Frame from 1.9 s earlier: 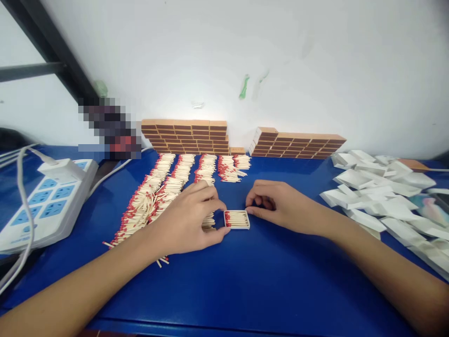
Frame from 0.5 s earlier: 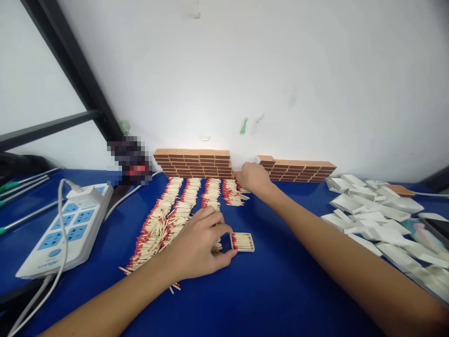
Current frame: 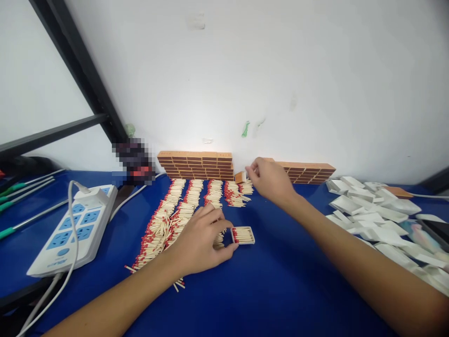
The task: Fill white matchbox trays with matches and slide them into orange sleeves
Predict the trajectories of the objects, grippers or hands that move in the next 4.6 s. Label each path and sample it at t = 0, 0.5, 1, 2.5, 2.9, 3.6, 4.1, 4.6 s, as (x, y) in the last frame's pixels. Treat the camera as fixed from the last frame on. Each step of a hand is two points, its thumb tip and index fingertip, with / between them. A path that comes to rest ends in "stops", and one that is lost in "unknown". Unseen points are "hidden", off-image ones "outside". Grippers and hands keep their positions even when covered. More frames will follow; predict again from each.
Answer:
white tray filled with matches: (243, 235) (243, 229) (238, 216) hidden hidden hidden hidden hidden
orange matchbox sleeve: (241, 177) (240, 175) (259, 215) (252, 246) (299, 160) (285, 161) stops
left hand: (237, 244)/(235, 230) (237, 236)/(236, 225) (230, 224)/(231, 212) (252, 266)/(247, 236) (235, 233)/(240, 222) (234, 233)/(241, 227) (239, 243)/(232, 250) (238, 239)/(229, 251)
right hand: (249, 169)/(253, 174) (238, 174)/(243, 168) (258, 213)/(255, 210) (250, 246)/(232, 231) (297, 159)/(300, 157) (283, 167)/(291, 159) (251, 180)/(250, 181) (227, 157)/(228, 156)

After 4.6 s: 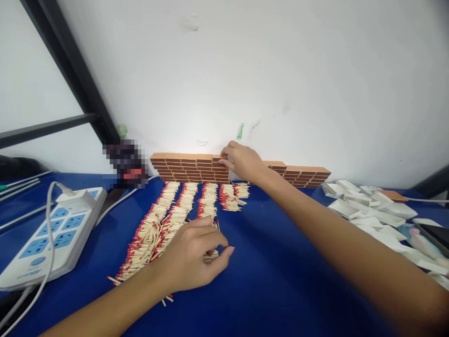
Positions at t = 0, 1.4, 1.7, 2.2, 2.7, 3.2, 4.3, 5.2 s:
orange matchbox sleeve: (220, 157) (281, 216) stops
orange matchbox sleeve: hidden hidden hidden (220, 164) (267, 195) (272, 202) (307, 213) (300, 214)
orange matchbox sleeve: hidden hidden hidden hidden (226, 174) (228, 173) (311, 201) (301, 201)
white matchbox tray: hidden (328, 226) (328, 226) (328, 226) (329, 226) (329, 228) (330, 227) (240, 249)
left hand: (231, 246)/(222, 259) (218, 204)/(219, 191) (220, 179)/(221, 161) (221, 168)/(224, 158) (266, 195)/(271, 180) (229, 178)/(226, 172) (308, 217)/(300, 203) (238, 262)/(234, 244)
right hand: (222, 160)/(224, 159) (313, 210)/(323, 202) (326, 239)/(321, 218) (327, 232)/(319, 216) (318, 224)/(315, 213) (316, 218)/(316, 211) (324, 224)/(341, 227) (243, 224)/(241, 224)

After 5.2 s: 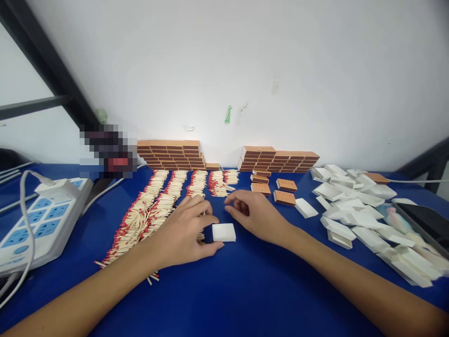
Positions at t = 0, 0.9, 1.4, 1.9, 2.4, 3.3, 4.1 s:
small bunch of red-tipped matches: hidden (230, 205) (221, 224) (222, 235) (226, 240) hidden hidden
small bunch of red-tipped matches: hidden hidden (228, 205) (228, 205) (228, 205) (221, 232) hidden
right hand: (228, 210)/(226, 209) (240, 205)/(243, 208) (228, 225)/(232, 231) (234, 226)/(232, 230) (234, 211)/(234, 213) (228, 226)/(230, 229) (233, 207)/(236, 209)

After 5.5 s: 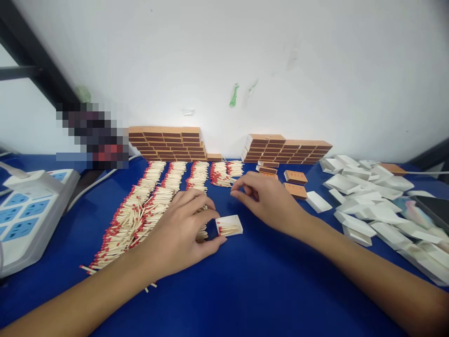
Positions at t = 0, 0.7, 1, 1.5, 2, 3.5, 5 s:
right hand: (232, 195)/(233, 197) (230, 188)/(232, 192) (224, 189)/(226, 190) (226, 189)/(227, 192) (231, 192)/(233, 196) (236, 181)/(237, 183) (236, 184)/(237, 184)

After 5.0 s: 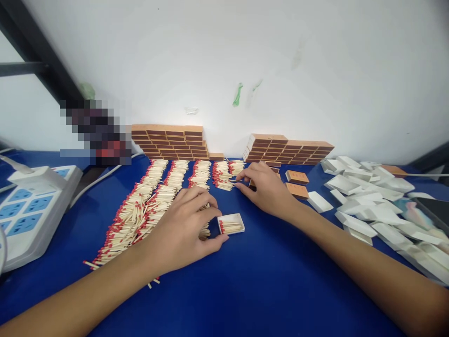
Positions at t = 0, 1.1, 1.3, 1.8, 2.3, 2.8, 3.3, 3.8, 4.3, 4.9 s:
small bunch of red-tipped matches: (234, 182) (228, 220) (228, 221) hidden hidden hidden hidden hidden hidden hidden
small bunch of red-tipped matches: hidden hidden hidden hidden hidden (227, 191) (222, 194) (235, 202) (226, 220) (225, 222)
right hand: (239, 183)/(240, 183) (235, 215)/(236, 221) (235, 215)/(237, 221) (235, 193)/(235, 196) (239, 185)/(239, 189) (237, 191)/(238, 195) (231, 194)/(231, 197) (245, 201)/(247, 204) (235, 215)/(235, 218) (226, 222)/(228, 225)

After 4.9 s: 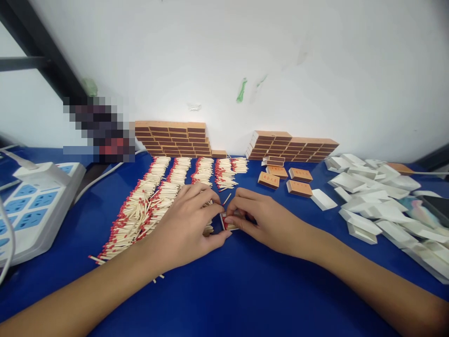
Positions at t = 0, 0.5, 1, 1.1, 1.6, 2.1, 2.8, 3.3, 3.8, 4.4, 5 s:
small bunch of red-tipped matches: hidden hidden hidden hidden hidden hidden hidden (227, 187) (230, 193) (229, 217) hidden
right hand: (229, 219)/(231, 222) (231, 194)/(227, 193) (234, 195)/(237, 198) (236, 195)/(238, 195) (241, 195)/(245, 198) (235, 198)/(238, 200) (240, 193)/(244, 198) (234, 190)/(235, 191) (237, 191)/(240, 195) (237, 214)/(239, 218) (240, 183)/(241, 186)

